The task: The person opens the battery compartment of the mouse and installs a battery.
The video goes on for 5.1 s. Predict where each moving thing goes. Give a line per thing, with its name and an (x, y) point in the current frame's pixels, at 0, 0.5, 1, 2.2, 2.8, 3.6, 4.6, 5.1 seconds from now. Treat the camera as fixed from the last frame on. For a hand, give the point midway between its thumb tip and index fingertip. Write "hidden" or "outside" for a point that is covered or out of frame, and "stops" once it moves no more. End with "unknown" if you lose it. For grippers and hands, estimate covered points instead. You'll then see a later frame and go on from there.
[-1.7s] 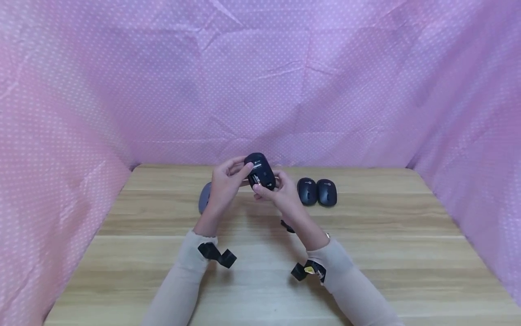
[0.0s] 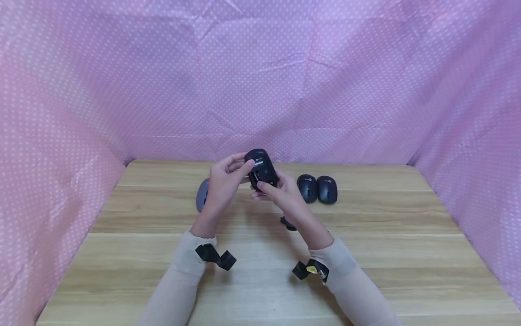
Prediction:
black wireless mouse: (261, 168) (253, 169) (245, 168) (243, 167) (247, 169) (249, 160) (250, 158) (251, 155)
black mouse's battery cover: (288, 225) (288, 225) (288, 225) (289, 223) (283, 212) (251, 174) (248, 172) (252, 166)
black and gold AA battery: (256, 177) (250, 178) (241, 177) (240, 175) (244, 178) hidden hidden hidden
left hand: (250, 159) (241, 157) (233, 155) (231, 154) (236, 157) (237, 150) stops
right hand: (255, 177) (257, 180) (275, 198) (293, 227) (285, 217) (258, 170) (255, 169) (262, 157)

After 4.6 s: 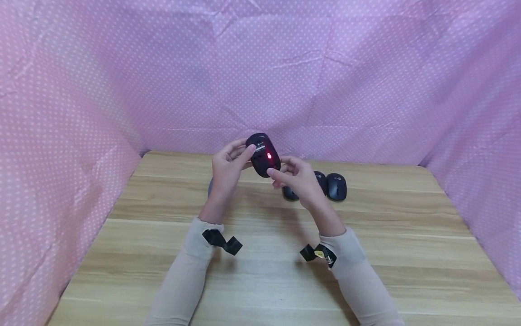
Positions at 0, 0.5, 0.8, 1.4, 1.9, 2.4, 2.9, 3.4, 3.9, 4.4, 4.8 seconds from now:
black wireless mouse: (264, 155) (265, 151) (269, 152) (265, 157) (270, 151) (273, 152) (271, 153) (268, 153) (267, 163) (266, 174) (266, 177)
black mouse's battery cover: (265, 168) (269, 163) (274, 162) (267, 169) (270, 165) (269, 166) hidden hidden hidden hidden hidden
left hand: (250, 143) (251, 145) (255, 146) (254, 146) (261, 151) (259, 148) (257, 145) (255, 144) (256, 153) (257, 165) (258, 170)
right hand: (268, 165) (276, 154) (280, 152) (267, 166) (270, 156) (275, 155) (278, 149) (277, 150) (273, 160) (269, 171) (269, 176)

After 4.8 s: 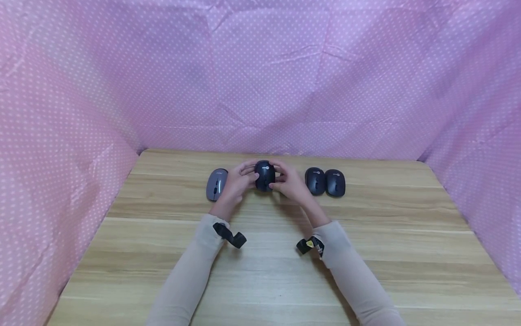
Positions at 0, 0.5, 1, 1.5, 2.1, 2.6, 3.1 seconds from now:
left hand: (256, 168) (256, 172) (256, 173) (256, 175) (251, 168) (211, 154) (206, 181)
right hand: (268, 174) (266, 176) (265, 177) (265, 179) (265, 175) (242, 174) (224, 185)

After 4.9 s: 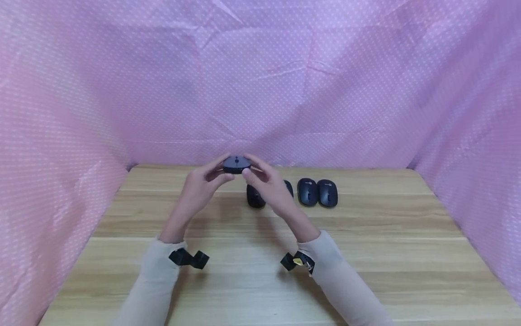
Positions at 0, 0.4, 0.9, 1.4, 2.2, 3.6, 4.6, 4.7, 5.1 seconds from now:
gray mouse with black underside: (236, 164) (262, 157) (261, 156) (261, 159) (263, 161) (244, 152) (232, 156) stops
gray mouse's black battery cover: hidden hidden (261, 169) (263, 173) (266, 175) (259, 176) (277, 204) (279, 211) (291, 222)
left hand: (230, 165) (258, 155) (255, 152) (254, 152) (255, 154) (233, 146) (221, 148) stops
right hand: (241, 163) (267, 152) (269, 153) (267, 155) (262, 163) (258, 174) (283, 201) (285, 207) (294, 220)

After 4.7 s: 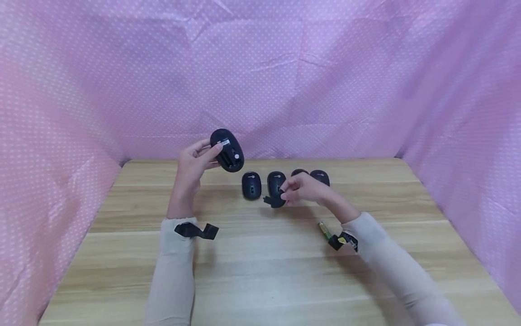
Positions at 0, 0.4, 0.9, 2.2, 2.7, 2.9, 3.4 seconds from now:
gray mouse with black underside: (227, 150) (227, 152) (227, 150) (225, 149) (231, 151) (236, 152) (241, 147)
gray mouse's black battery cover: (274, 202) (286, 213) stops
green and gold AA battery: (325, 230) (325, 230) (325, 230) (312, 228) (287, 199) (271, 186) (248, 161)
left hand: (216, 143) (215, 143) (215, 142) (216, 140) (221, 142) (226, 143) (232, 139)
right hand: (280, 198) (289, 210) (296, 208) (313, 227) (290, 203) (275, 190) (248, 167)

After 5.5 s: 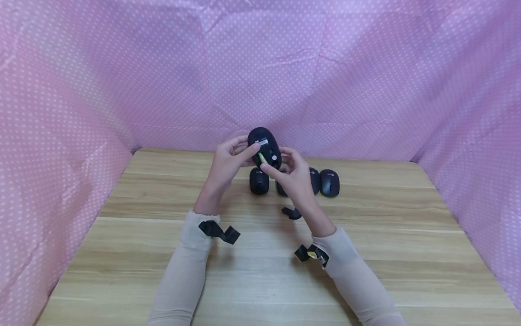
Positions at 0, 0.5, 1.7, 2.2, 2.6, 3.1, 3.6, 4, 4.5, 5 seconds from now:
gray mouse with black underside: (265, 149) (269, 155) (269, 157) (269, 157) (269, 159) (265, 160) (251, 155) stops
green and gold AA battery: (262, 158) (266, 165) (266, 166) (266, 167) (267, 168) (263, 171) (248, 164) stops
left hand: (255, 142) (260, 148) (259, 149) (261, 149) (261, 150) (255, 151) (240, 145) stops
right hand: (267, 157) (271, 163) (271, 165) (273, 166) (273, 168) (270, 169) (280, 192) (289, 214) (298, 222) (299, 224)

